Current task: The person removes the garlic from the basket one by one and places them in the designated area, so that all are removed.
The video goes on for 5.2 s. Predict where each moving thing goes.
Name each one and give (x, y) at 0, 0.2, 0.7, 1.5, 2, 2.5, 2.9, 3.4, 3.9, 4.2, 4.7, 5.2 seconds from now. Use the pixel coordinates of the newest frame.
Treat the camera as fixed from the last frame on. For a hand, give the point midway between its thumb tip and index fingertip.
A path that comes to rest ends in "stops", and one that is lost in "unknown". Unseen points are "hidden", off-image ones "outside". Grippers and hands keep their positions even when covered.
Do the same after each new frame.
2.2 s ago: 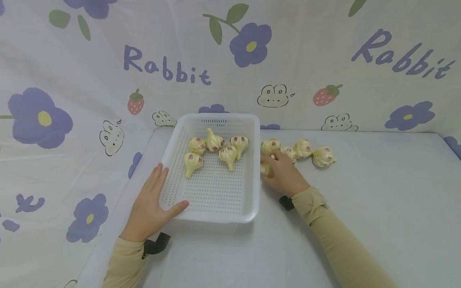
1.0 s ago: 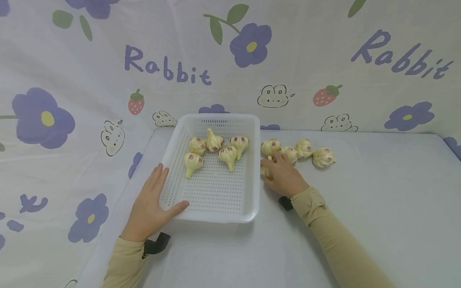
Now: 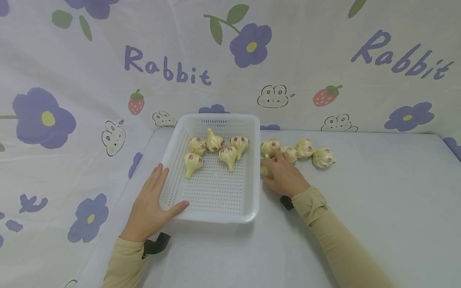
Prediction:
right hand: (261, 167) (261, 167) (263, 168) (263, 163) (265, 157) (261, 157) (258, 158) (250, 160) (234, 159) (226, 157) (209, 152) (198, 149)

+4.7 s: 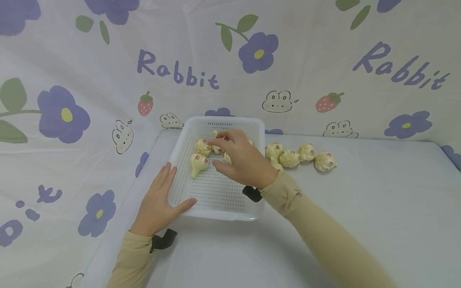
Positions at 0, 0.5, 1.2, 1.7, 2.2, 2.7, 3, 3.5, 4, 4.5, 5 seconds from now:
right hand: (217, 152) (206, 149) (198, 153) (199, 153) (197, 156) (199, 160) (199, 163) (201, 166) (201, 167) stops

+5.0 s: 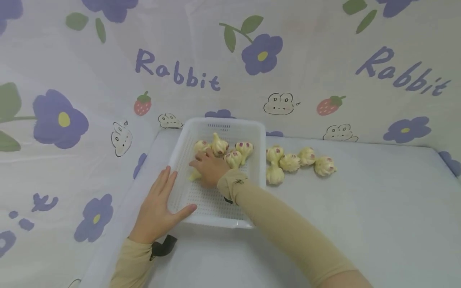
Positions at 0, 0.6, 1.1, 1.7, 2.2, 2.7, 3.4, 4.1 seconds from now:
white garlic bulb with purple marks: (198, 173) (200, 174) (200, 175) (200, 175) (200, 175) (200, 170) (201, 162) (205, 164)
right hand: (204, 169) (205, 171) (205, 171) (205, 172) (205, 172) (205, 168) (205, 160) (210, 162)

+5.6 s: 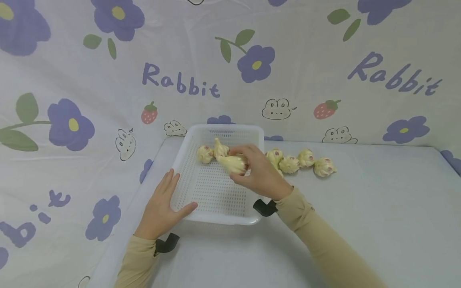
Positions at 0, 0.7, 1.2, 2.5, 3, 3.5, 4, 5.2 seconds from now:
white garlic bulb with purple marks: (235, 164) (263, 166) (280, 166) (293, 172) (291, 174) (292, 174) (293, 179) (290, 179)
right hand: (235, 163) (260, 164) (275, 164) (289, 170) (288, 171) (288, 170) (290, 170) (291, 163)

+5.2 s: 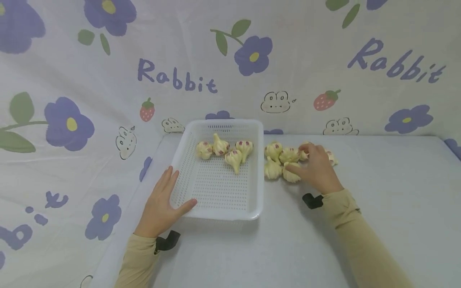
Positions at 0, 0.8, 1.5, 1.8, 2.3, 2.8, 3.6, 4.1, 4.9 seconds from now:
right hand: (291, 157) (286, 151) (284, 151) (282, 150) (271, 144) (248, 139) (224, 140) (222, 145) (228, 151)

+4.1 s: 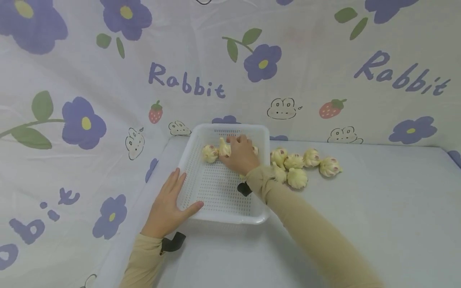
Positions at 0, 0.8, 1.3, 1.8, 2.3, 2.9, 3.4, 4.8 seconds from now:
right hand: (228, 148) (233, 155) (234, 158) (235, 162) (234, 164) (233, 166) (232, 169) (225, 159)

